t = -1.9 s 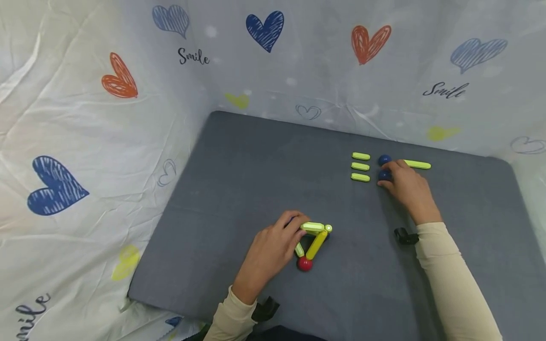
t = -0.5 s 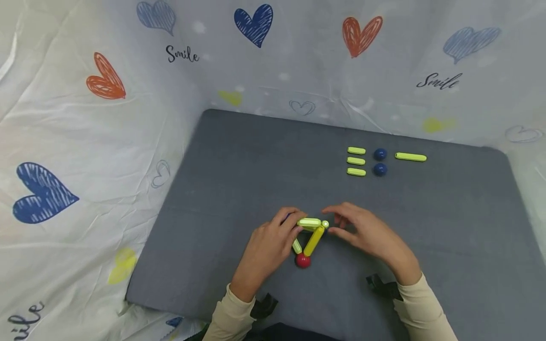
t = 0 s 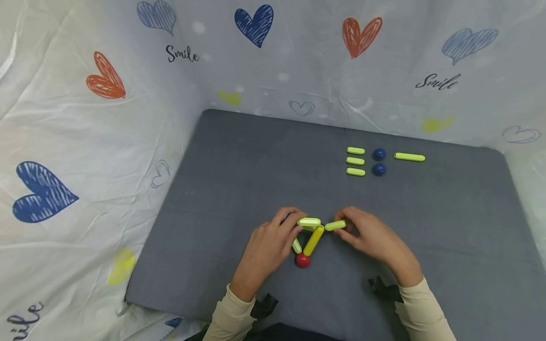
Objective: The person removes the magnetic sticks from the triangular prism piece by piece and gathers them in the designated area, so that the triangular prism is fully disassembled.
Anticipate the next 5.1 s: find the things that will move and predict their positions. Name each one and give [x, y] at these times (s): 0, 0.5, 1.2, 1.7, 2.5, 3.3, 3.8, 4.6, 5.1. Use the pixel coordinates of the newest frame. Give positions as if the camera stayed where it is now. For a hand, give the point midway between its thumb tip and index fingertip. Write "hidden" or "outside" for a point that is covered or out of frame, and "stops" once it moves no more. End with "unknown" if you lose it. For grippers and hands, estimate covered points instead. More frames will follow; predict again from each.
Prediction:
short lime magnetic stick: [335, 225] [335, 229] [335, 230] [349, 211] [356, 185] stops
short lime magnetic stick: [309, 222] [309, 222] [309, 222] [309, 222] [309, 222] [309, 222] [309, 221] [308, 225] [348, 202]
right hand: [333, 229] [326, 233] [326, 232] [338, 213] [352, 185] [321, 195] [302, 221] [299, 228] [341, 205]

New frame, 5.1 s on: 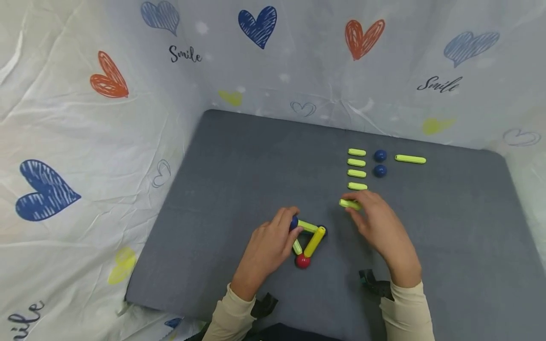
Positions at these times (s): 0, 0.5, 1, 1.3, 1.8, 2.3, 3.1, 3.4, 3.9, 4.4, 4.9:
long yellow magnetic stick: [315, 242] [315, 242] [315, 242] [315, 242] [314, 243] [323, 257] [324, 265] [324, 266] [323, 266] [353, 249] [409, 195]
right hand: [342, 206] [353, 200] [354, 201] [351, 200] [314, 234] [327, 256] [311, 266] [310, 266] [310, 266] [342, 247] [398, 193]

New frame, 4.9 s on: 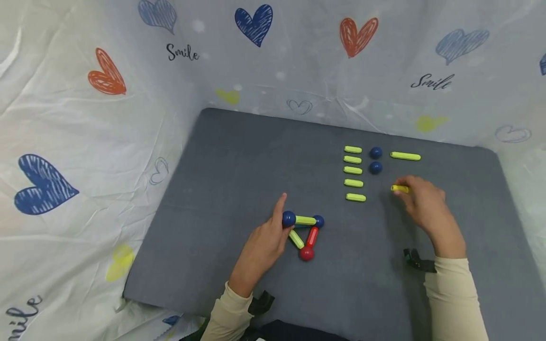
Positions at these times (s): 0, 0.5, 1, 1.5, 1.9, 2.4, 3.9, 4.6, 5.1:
long yellow magnetic stick: [403, 189] [402, 170] stops
blue magnetic ball: [288, 219] [288, 219] [288, 219] [288, 219] [288, 219] [288, 219] [289, 219] [314, 203] [363, 189]
left hand: [288, 214] [285, 214] [287, 227] stops
right hand: [392, 189] [394, 171] [395, 170] [377, 161] [320, 182] [280, 216] [283, 222] [307, 208] [358, 190]

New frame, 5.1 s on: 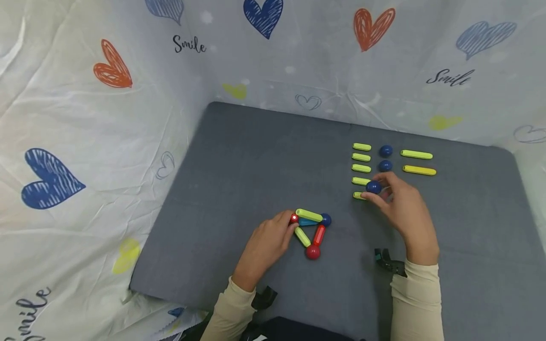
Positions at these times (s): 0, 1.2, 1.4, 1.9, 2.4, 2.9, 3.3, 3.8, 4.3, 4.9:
blue magnetic ball: [373, 189] [387, 185] stops
long lime magnetic stick: [309, 215] [309, 215] [309, 215] [309, 215] [308, 216] [311, 215] [319, 211] [327, 212] [335, 213] [378, 199]
right hand: [367, 190] [382, 185] [382, 185] [370, 183] [311, 216] [312, 220] [319, 218] [323, 219] [329, 216] [378, 204]

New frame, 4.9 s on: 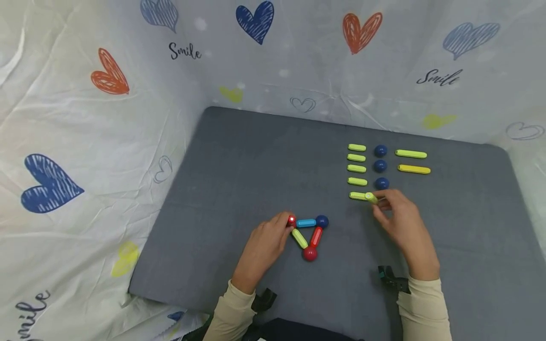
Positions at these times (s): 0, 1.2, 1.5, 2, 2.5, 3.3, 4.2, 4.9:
long lime magnetic stick: [371, 198] [416, 187] stops
short red magnetic stick: [292, 221] [291, 220] [291, 220] [291, 220] [291, 220] [292, 220] [293, 228] [312, 218]
right hand: [372, 203] [423, 191] [423, 190] [421, 190] [393, 185] [290, 222] [291, 231] [310, 220]

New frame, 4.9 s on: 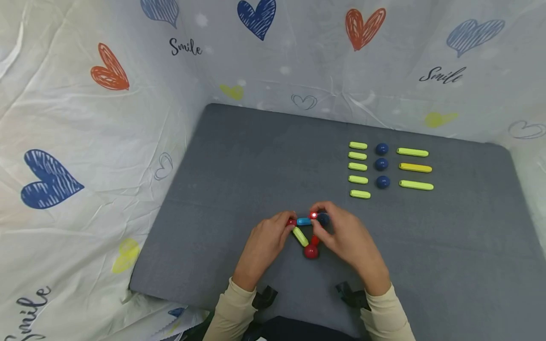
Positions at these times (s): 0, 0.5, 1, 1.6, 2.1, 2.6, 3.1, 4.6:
short red magnetic stick: [313, 216] [346, 207] [363, 206] stops
right hand: [311, 218] [341, 209] [358, 208] [353, 209] [327, 216] [317, 222] [317, 223] [324, 217]

